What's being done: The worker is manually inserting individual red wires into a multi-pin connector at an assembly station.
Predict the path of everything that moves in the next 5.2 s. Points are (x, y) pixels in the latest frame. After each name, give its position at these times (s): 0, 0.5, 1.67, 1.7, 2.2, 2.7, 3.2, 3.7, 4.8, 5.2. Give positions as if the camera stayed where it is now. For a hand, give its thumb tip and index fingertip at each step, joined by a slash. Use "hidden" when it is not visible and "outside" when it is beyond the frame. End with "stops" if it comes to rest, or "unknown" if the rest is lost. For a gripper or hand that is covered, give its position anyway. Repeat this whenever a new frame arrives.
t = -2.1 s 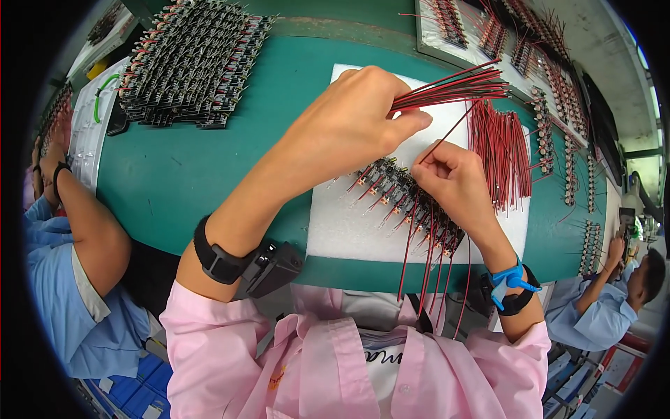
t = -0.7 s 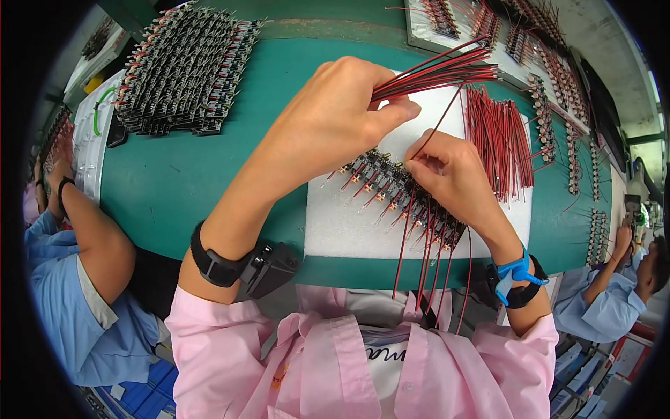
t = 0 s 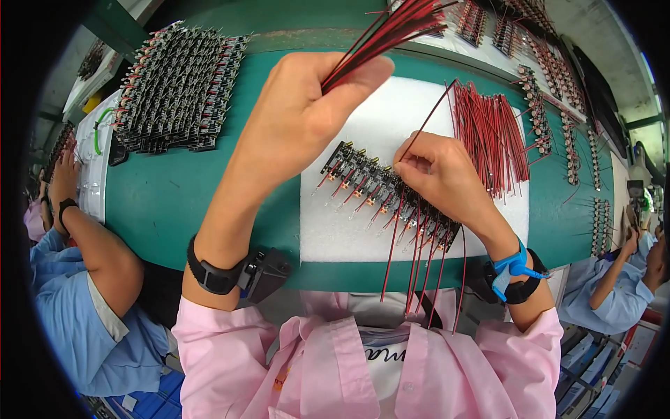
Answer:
bundle of red wires: (377, 40) (373, 36) (397, 33) (398, 34) (350, 57) (398, 105) (383, 247) (391, 250) (393, 248) (288, 27)
single red wire: (427, 119) (426, 122) (433, 146) (434, 147) (438, 130) (431, 134) (429, 145) (427, 157) (432, 157) (372, 243)
left hand: (390, 78)/(345, 104) (384, 60)/(338, 102) (382, 66)/(380, 85) (382, 64)/(379, 86) (382, 62)/(365, 103) (368, 119)/(361, 122) (322, 226)/(324, 228) (334, 226)/(331, 222) (327, 218)/(327, 214) (347, 38)/(329, 88)

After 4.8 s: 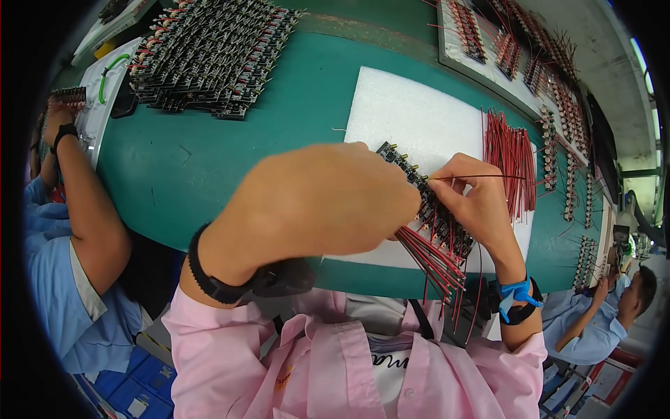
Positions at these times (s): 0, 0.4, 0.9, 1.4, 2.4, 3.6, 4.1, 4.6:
bundle of red wires: (427, 255) (400, 18) (431, 84) (422, 88) (468, 119) (456, 136) (457, 103) (461, 104)
single red wire: (476, 176) (408, 247) (402, 246) stops
single red wire: hidden hidden hidden (450, 75) (493, 115) (480, 122) (458, 134) (460, 138)
left hand: (366, 216)/(364, 212) (457, 53)/(413, 90) (454, 71)/(474, 100) (448, 80)/(471, 114) (450, 153)/(438, 156) (427, 158)/(408, 155) (440, 138)/(415, 135) (441, 140)/(415, 136)
right hand: (438, 184)/(443, 184) (440, 188)/(441, 184) (442, 138)/(441, 141) (448, 127)/(447, 142) (470, 134)/(466, 138) (435, 167)/(436, 168) (428, 167)/(436, 174) (429, 168)/(436, 174)

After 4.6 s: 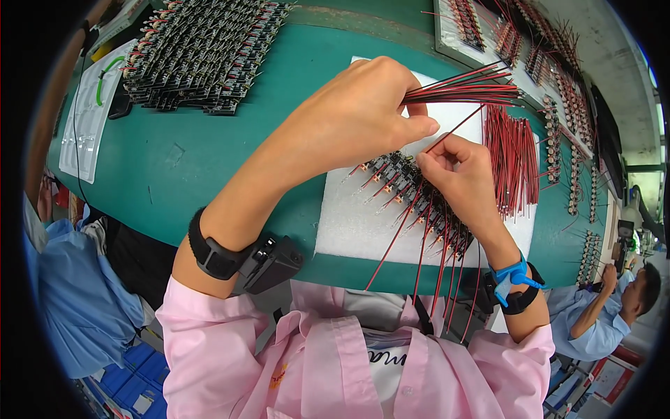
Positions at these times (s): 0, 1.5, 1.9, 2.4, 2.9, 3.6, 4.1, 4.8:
bundle of red wires: (452, 91) (461, 89) (463, 86) (464, 84) (432, 75) (396, 67) (435, 68) (454, 91)
single red wire: (454, 128) (453, 126) (453, 125) (454, 126) (404, 217) (392, 224) stops
single red wire: hidden hidden hidden hidden hidden (413, 67) (495, 48) (496, 72)
left hand: (431, 129)/(404, 126) (423, 122)/(393, 126) (441, 117)/(407, 126) (444, 109)/(412, 119) (376, 11)/(390, 49) (421, 66)/(443, 89) (443, 89)/(435, 104) (432, 128)/(415, 127)
right hand: (423, 159)/(431, 165) (425, 157)/(435, 162) (424, 157)/(434, 163) (424, 159)/(432, 162) (427, 170)/(426, 163) (424, 110)/(420, 115) (455, 96)/(453, 104) (442, 122)/(447, 128)

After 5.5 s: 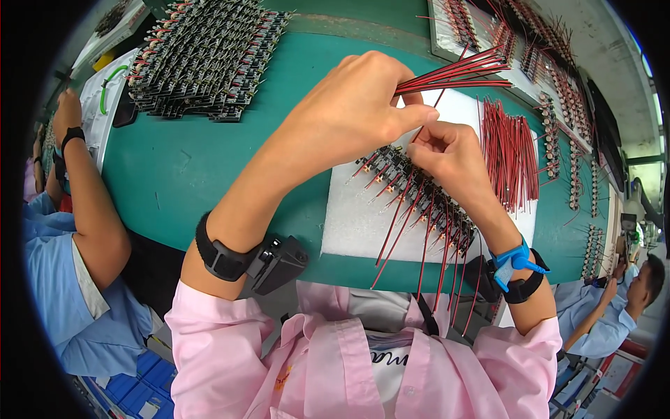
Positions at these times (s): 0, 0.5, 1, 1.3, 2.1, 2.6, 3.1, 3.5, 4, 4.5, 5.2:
bundle of red wires: (445, 76) (446, 78) (450, 73) (454, 37) hidden hidden hidden hidden outside outside outside
single red wire: (439, 98) (438, 100) (443, 101) (440, 116) (445, 125) (446, 126) (448, 128) (444, 125) (451, 117) (449, 141) (440, 124)
left hand: (427, 116)/(404, 112) (429, 114)/(403, 110) (430, 109)/(402, 102) (436, 89)/(410, 80) outside/(329, 17) outside/(299, 15) unknown

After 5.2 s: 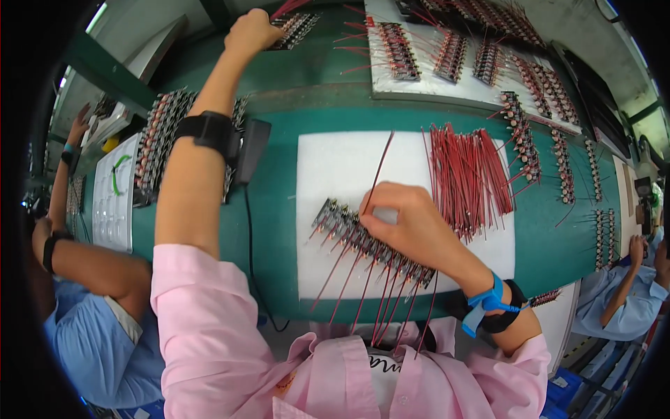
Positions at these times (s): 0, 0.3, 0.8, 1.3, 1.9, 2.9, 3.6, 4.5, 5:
bundle of red wires: (285, 9) (260, 81) (272, 124) (287, 133) (301, 164) (330, 138) (353, 177) (358, 177) (360, 194)
single red wire: (378, 173) (374, 160) (373, 165) (378, 166) (384, 176) (416, 159) (405, 149) (399, 160) (395, 170)
black circuit board strip: (292, 31) (273, 97) (279, 133) stops
left hand: (277, 34)/(264, 30) (245, 107)/(233, 104) (258, 146)/(248, 149) (279, 156)/(263, 162) (303, 184)/(286, 194) (326, 167)/(319, 174) (338, 195)/(332, 195) (338, 196)/(342, 188) (336, 207)/(335, 205)
right hand: (370, 219)/(369, 213) (367, 215)/(368, 208) (371, 219)/(374, 213) (373, 221)/(375, 213) (381, 226)/(382, 219) (388, 206)/(390, 206) (381, 201)/(386, 203) (381, 201)/(384, 201) (381, 202)/(376, 195)

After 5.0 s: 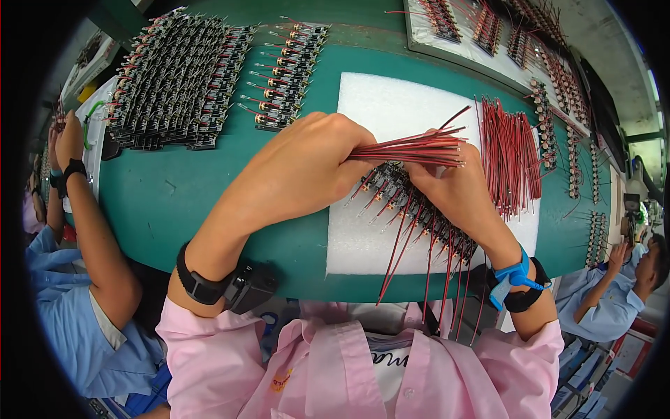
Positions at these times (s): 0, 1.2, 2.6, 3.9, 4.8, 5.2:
bundle of red wires: (401, 151) (371, 209) (377, 210) (368, 60) (381, 50) (420, 88)
single red wire: (438, 130) (429, 129) (418, 114) (367, 260) stops
single red wire: hidden hidden hidden hidden (432, 81) (461, 69)
left hand: (370, 164)/(365, 161) (312, 186)/(372, 185) (324, 185)/(374, 184) (393, 48)/(409, 75) (399, 72)/(400, 97) (437, 131)/(420, 136)
right hand: (416, 165)/(411, 156) (413, 166)/(412, 160) (413, 166)/(419, 166) (439, 157)/(435, 154) (421, 122)/(423, 137) (434, 114)/(434, 126)

